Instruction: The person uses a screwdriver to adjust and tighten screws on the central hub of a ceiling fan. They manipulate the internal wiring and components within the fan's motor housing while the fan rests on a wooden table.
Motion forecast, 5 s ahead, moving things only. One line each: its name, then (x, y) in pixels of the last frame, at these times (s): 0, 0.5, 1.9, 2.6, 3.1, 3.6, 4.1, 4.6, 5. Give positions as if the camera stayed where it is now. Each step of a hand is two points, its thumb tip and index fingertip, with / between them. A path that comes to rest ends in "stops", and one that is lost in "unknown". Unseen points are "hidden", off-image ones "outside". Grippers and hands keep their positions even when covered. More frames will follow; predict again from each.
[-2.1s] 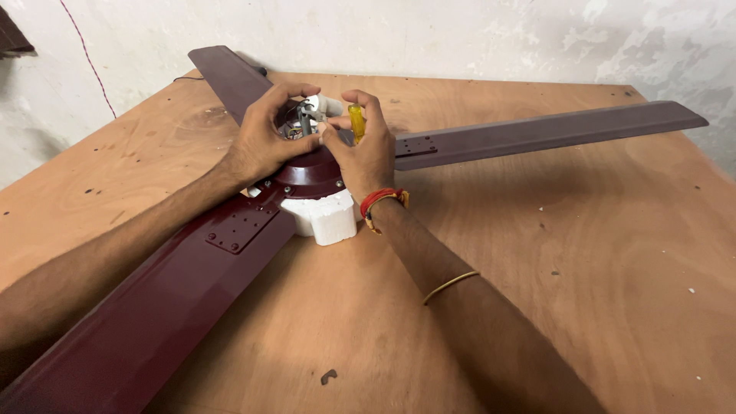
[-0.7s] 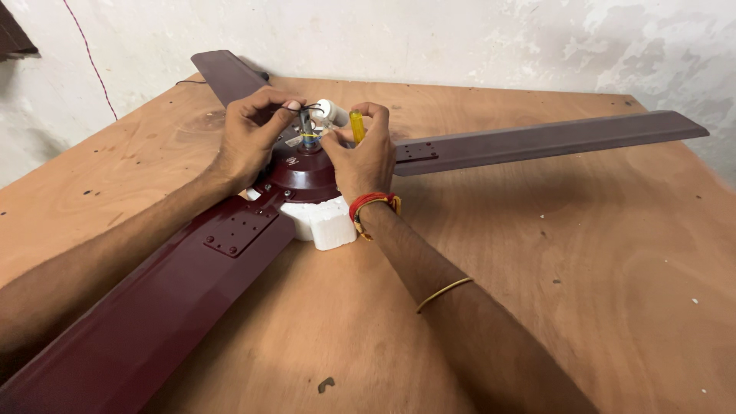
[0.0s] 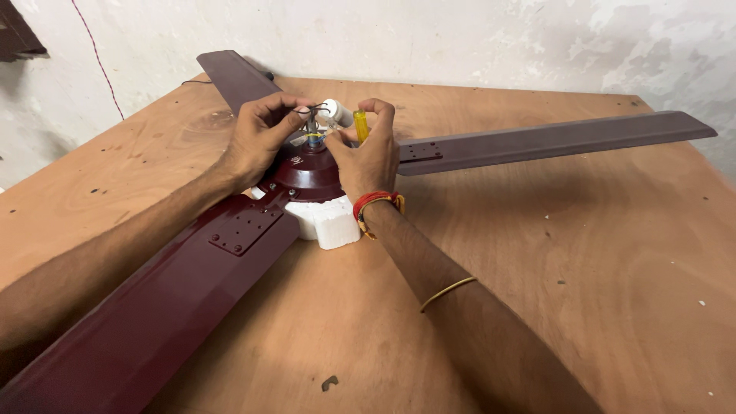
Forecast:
yellow screwdriver: (362, 136) (357, 135) (356, 131) (346, 133) (337, 114) (331, 128) (332, 129) (353, 135) (357, 135)
white capacitor with bracket and wires: (336, 112) (332, 116) (332, 117) (329, 114) (324, 114) (317, 122) (319, 118) (331, 111) (333, 111)
right hand: (330, 133)/(362, 107) (325, 139)/(359, 106) (330, 136)/(360, 102) (327, 137)/(354, 99) (319, 133)/(346, 88) (319, 143)/(328, 80) (310, 139)/(333, 97) (312, 135)/(326, 123) (320, 133)/(331, 124)

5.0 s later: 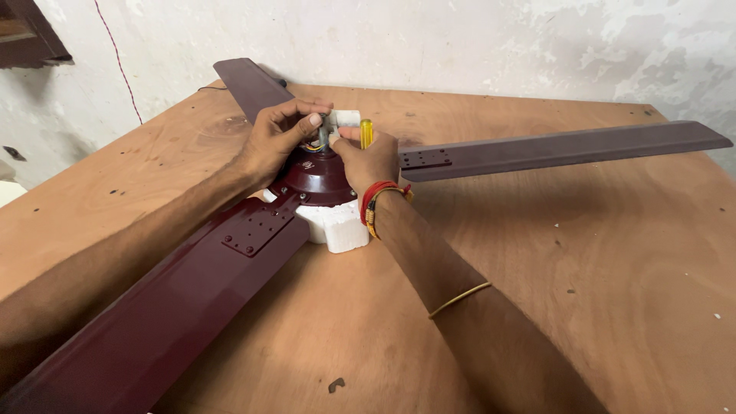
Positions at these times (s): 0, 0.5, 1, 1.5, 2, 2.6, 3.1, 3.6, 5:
yellow screwdriver: (367, 141) (367, 142) (367, 139) (366, 139) (357, 146) (396, 137) (394, 109) (384, 129) (378, 143)
left hand: (317, 118)/(329, 114) (318, 121)/(326, 116) (319, 121)/(326, 117) (319, 120)/(326, 118) (326, 145)/(337, 115) (323, 153)/(332, 120) (326, 153)/(333, 124) stops
right hand: (331, 140)/(342, 131) (328, 143)/(340, 138) (332, 140)/(337, 133) (330, 140)/(338, 134) (333, 134)/(340, 147) (381, 125)/(362, 135) (397, 100)/(403, 100) (398, 127)/(395, 121) (391, 132)/(395, 144)

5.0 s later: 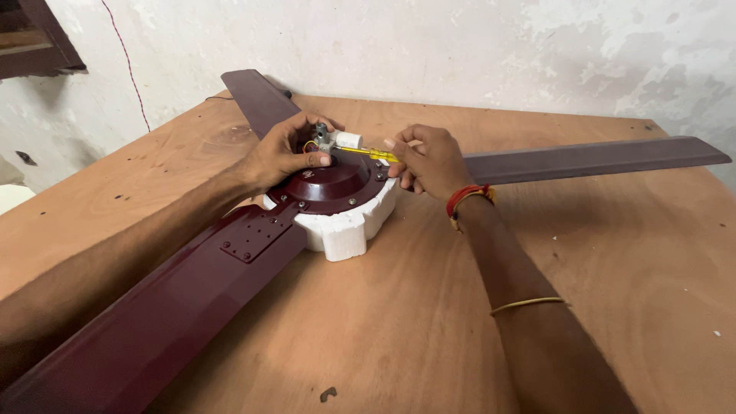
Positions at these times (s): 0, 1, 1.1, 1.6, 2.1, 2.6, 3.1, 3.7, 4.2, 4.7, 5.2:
right hand: (391, 144)/(396, 156) (375, 138)/(388, 155) (370, 155)/(388, 150) (371, 135)/(390, 164) (370, 148)/(383, 164) (368, 148)/(379, 164) (370, 145)/(384, 161) (371, 148)/(381, 158) (374, 140)/(389, 160) (371, 142)/(384, 156) (367, 143)/(381, 143)

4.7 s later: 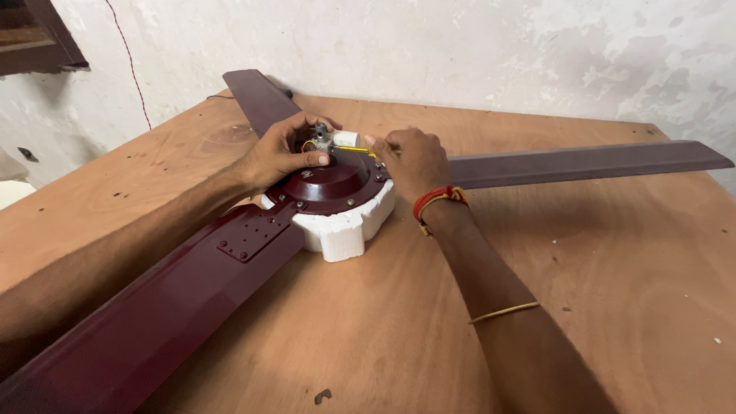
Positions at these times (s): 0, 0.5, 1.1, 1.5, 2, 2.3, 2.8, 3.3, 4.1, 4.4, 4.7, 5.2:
yellow screwdriver: (373, 153) (373, 151) (362, 152) (372, 153) (371, 152) (373, 152) (374, 152) (371, 153) (370, 153) (372, 154) (368, 152) (357, 150)
right hand: (370, 143)/(383, 158) (366, 144)/(381, 144) (358, 139)/(375, 157) (361, 159)/(366, 150) (363, 158)/(368, 148) (365, 160)/(369, 148) (366, 161)/(370, 150) (363, 158)/(370, 150) (363, 155)/(371, 153) (363, 158)/(372, 152) (359, 153)/(372, 155) (355, 138)/(369, 171)

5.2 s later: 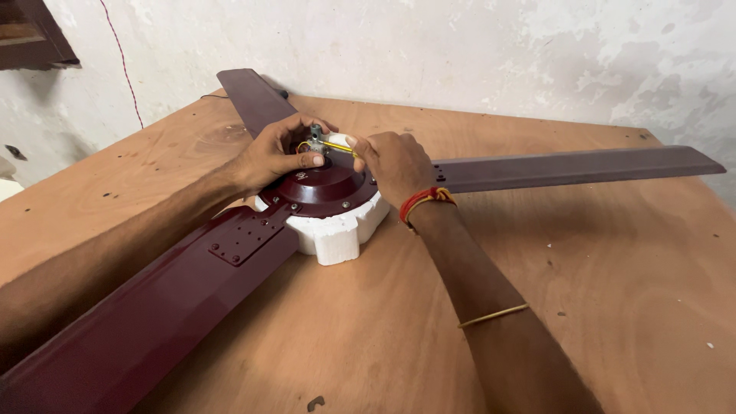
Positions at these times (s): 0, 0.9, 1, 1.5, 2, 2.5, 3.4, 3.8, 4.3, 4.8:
yellow screwdriver: (353, 151) (368, 151) (369, 150) (369, 152) (367, 151) (367, 152) (368, 109) (362, 149) (349, 151) (352, 151)
right hand: (352, 139)/(366, 172) (359, 161)/(371, 151) (359, 159)/(373, 148) (358, 162)/(372, 152) (359, 163)/(372, 148) (358, 159)/(371, 147) (370, 117)/(377, 116) (348, 160)/(372, 153) (345, 153)/(364, 150) (347, 153)/(367, 152)

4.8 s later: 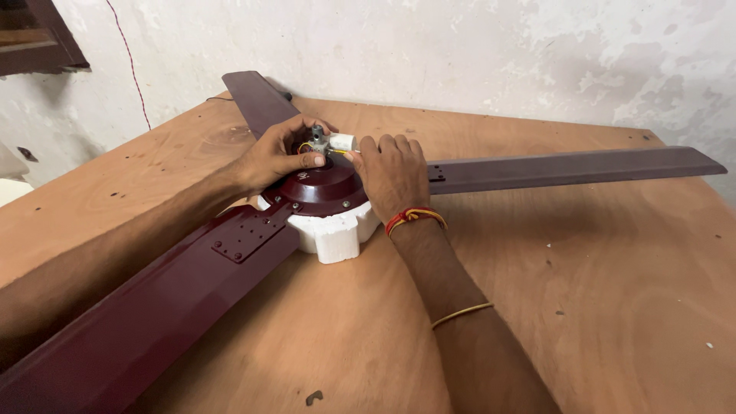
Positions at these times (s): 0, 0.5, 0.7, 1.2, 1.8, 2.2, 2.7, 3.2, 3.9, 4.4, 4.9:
yellow screwdriver: (353, 153) (351, 152) (351, 153) (349, 151) (344, 154) (340, 153) (342, 154) hidden hidden (422, 126) (419, 137)
right hand: (348, 154)/(368, 153) (349, 153)/(371, 155) (349, 155)/(370, 153) (348, 156)/(366, 153) (344, 154)/(359, 160) (340, 151)/(362, 178) (340, 154)/(362, 161) (338, 154)/(362, 162) (378, 124)/(379, 138) (429, 114)/(415, 130) (424, 127)/(417, 137)

